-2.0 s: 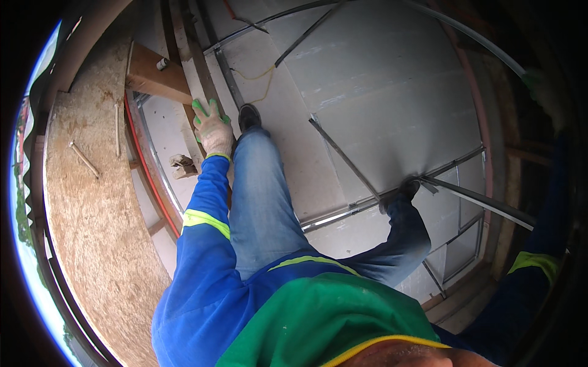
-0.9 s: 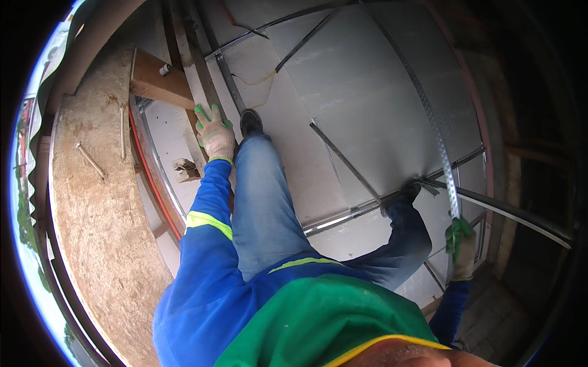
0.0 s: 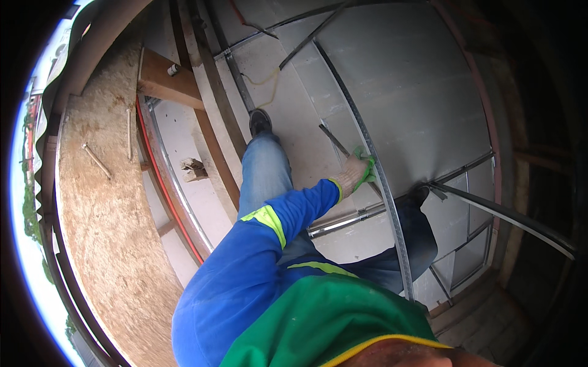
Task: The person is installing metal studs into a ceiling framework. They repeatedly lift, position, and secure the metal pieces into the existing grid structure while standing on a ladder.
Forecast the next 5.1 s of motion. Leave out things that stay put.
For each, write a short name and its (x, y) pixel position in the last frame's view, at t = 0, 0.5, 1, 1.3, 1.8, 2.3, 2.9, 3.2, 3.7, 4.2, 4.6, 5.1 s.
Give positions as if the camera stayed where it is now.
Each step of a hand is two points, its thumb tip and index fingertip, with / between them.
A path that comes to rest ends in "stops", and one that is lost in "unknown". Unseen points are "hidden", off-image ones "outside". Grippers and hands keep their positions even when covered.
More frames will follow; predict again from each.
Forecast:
long galvanized metal channel: (375, 163) (360, 134) (364, 134) (350, 130) (345, 127) (351, 129) (375, 111) (387, 107) (405, 102) (412, 101) (387, 103) (403, 94)
left hand: (375, 159)/(368, 153) (345, 105)/(345, 102) (344, 95)/(347, 96) (338, 90)/(339, 94) (333, 92)/(334, 95) (345, 92)/(337, 93) (369, 84)/(361, 84) (373, 72)/(372, 76) (378, 66)/(387, 76) (377, 56)/(386, 64) (371, 71)/(376, 78) (377, 63)/(385, 70)
right hand: (408, 308)/(401, 303) (402, 269)/(397, 262) (411, 248)/(409, 229) (387, 239)/(397, 212) (378, 241)/(392, 211) (389, 236)/(393, 216) (435, 223)/(432, 204) (456, 223)/(454, 190) (460, 218)/(472, 182) (459, 198)/(466, 165) (429, 206)/(439, 180) (477, 199)/(479, 166)

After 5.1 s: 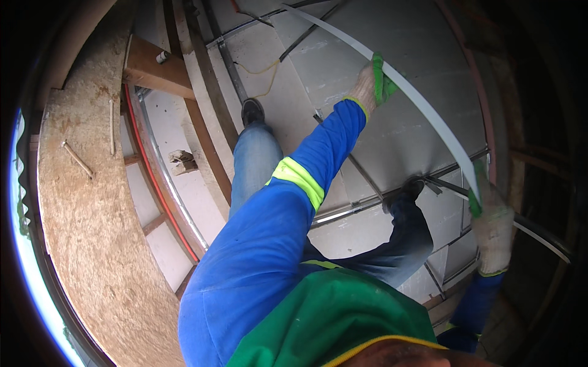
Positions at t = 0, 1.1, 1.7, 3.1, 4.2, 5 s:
long galvanized metal channel: (404, 86) (375, 94) (410, 68) (364, 105) (370, 104) (370, 128)
left hand: (377, 53)/(385, 61) (365, 67)/(367, 70) (375, 36)/(382, 44) (339, 105)/(327, 96) (225, 109)/(212, 88) (224, 108)/(212, 88)
right hand: (477, 197)/(481, 164) (441, 197)/(445, 167) (494, 155)/(487, 138) (385, 233)/(385, 219) (402, 231)/(408, 220) (392, 269)/(400, 258)

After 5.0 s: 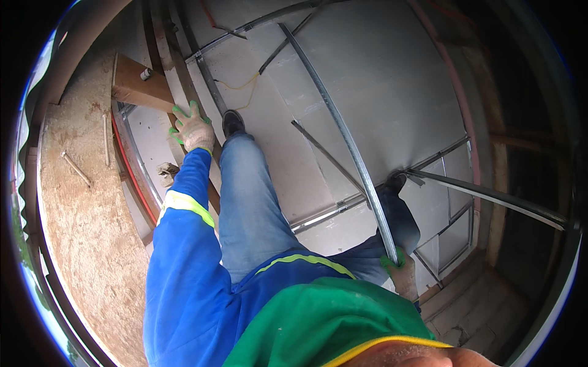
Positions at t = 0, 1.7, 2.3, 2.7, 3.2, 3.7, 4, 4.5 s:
long galvanized metal channel: (342, 127) (342, 145) stops
right hand: (382, 259)/(388, 248) (502, 219)/(510, 222) (525, 193)/(521, 204) (524, 194)/(517, 191) (521, 199)/(520, 202) (526, 196)/(524, 197) (528, 204)/(530, 208) (525, 205)/(532, 214)

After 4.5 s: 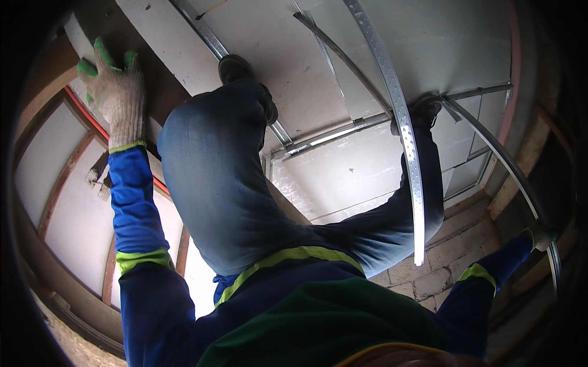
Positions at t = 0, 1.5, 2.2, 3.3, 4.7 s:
grey drywall sheet: (413, 37) (413, 37) (413, 37) outside (425, 31)
left hand: (132, 50)/(100, 38) outside (329, 11)/(324, 10) (321, 41)/(315, 41) outside
right hand: (547, 217)/(548, 231) (544, 229)/(549, 232) (547, 234)/(546, 230) (405, 66)/(403, 61) (453, 138)/(437, 134)

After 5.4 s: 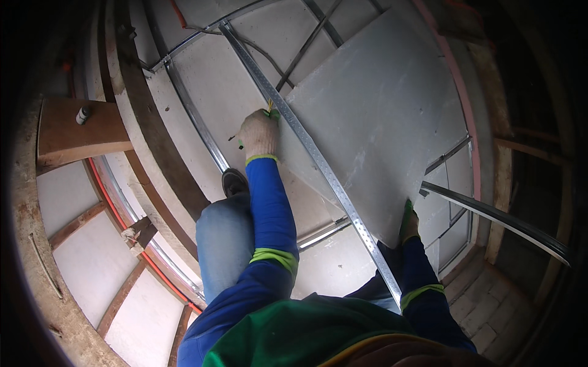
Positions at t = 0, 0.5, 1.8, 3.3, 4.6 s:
long galvanized metal channel: (303, 138) (303, 138) (303, 138) (299, 147) (295, 147)
grey drywall sheet: (377, 124) (370, 122) (368, 101) (368, 97) (416, 77)
left hand: (277, 112)/(267, 117) (284, 95)/(274, 99) (281, 130)/(279, 132) (300, 151)/(288, 140) (398, 118)/(392, 122)
right hand: (411, 199)/(401, 203) (409, 197)/(402, 199) (450, 143)/(456, 145) (382, 174)/(382, 168) (449, 137)/(449, 132)

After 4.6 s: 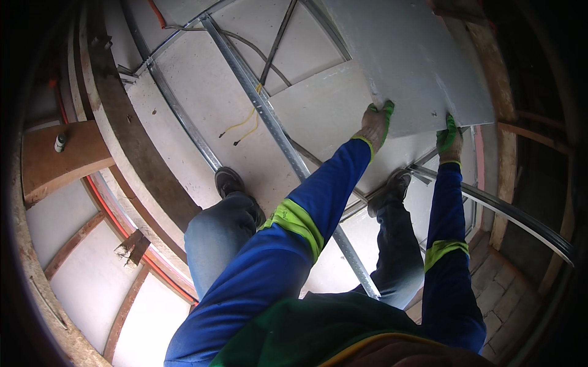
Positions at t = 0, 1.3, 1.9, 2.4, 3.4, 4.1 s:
long galvanized metal channel: (283, 142) (284, 141) (290, 140) (300, 111) (277, 10) outside
grey drywall sheet: (409, 60) (380, 41) (382, 30) stops
left hand: (391, 102)/(385, 106) (287, 126)/(265, 121) (292, 124)/(276, 117) (302, 99)/(283, 92) (286, 34)/(287, 26) (250, 4)/(250, 9)
right hand: (448, 120)/(448, 114) (399, 96)/(402, 94) (430, 104)/(432, 97) (377, 265)/(382, 235) (273, 82)/(276, 76) (223, 35)/(219, 43)

